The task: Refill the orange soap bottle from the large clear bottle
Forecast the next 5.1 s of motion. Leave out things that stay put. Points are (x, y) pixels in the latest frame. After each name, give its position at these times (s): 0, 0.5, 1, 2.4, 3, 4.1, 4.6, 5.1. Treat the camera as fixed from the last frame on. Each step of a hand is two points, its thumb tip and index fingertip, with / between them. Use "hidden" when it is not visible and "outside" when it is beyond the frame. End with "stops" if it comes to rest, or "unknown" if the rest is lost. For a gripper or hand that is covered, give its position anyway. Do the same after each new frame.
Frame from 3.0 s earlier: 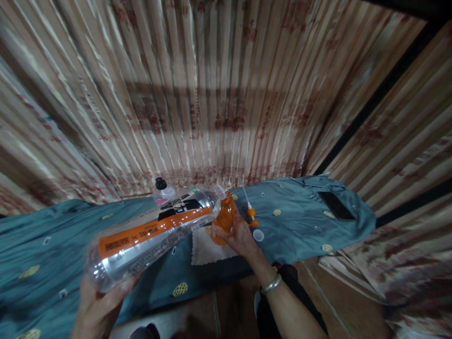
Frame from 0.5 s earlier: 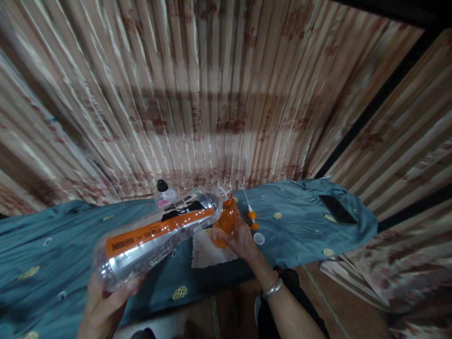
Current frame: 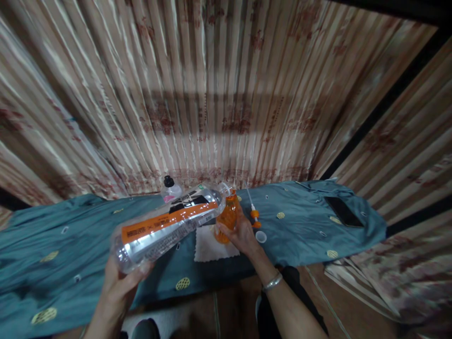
large clear bottle with orange label: (168, 228) (170, 225) (172, 221) (166, 235) (166, 235) (170, 235) (167, 236) (162, 240)
left hand: (153, 257)/(144, 226) (154, 258)/(144, 229) (153, 256)/(147, 226) (146, 266)/(134, 241) (146, 264)/(135, 239) (148, 262)/(138, 241) (147, 265)/(133, 244) (142, 270)/(129, 244)

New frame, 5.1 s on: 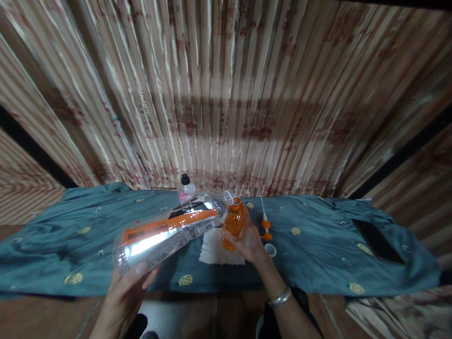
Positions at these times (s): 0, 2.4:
left hand: (152, 256)/(144, 230) (164, 259)/(153, 229)

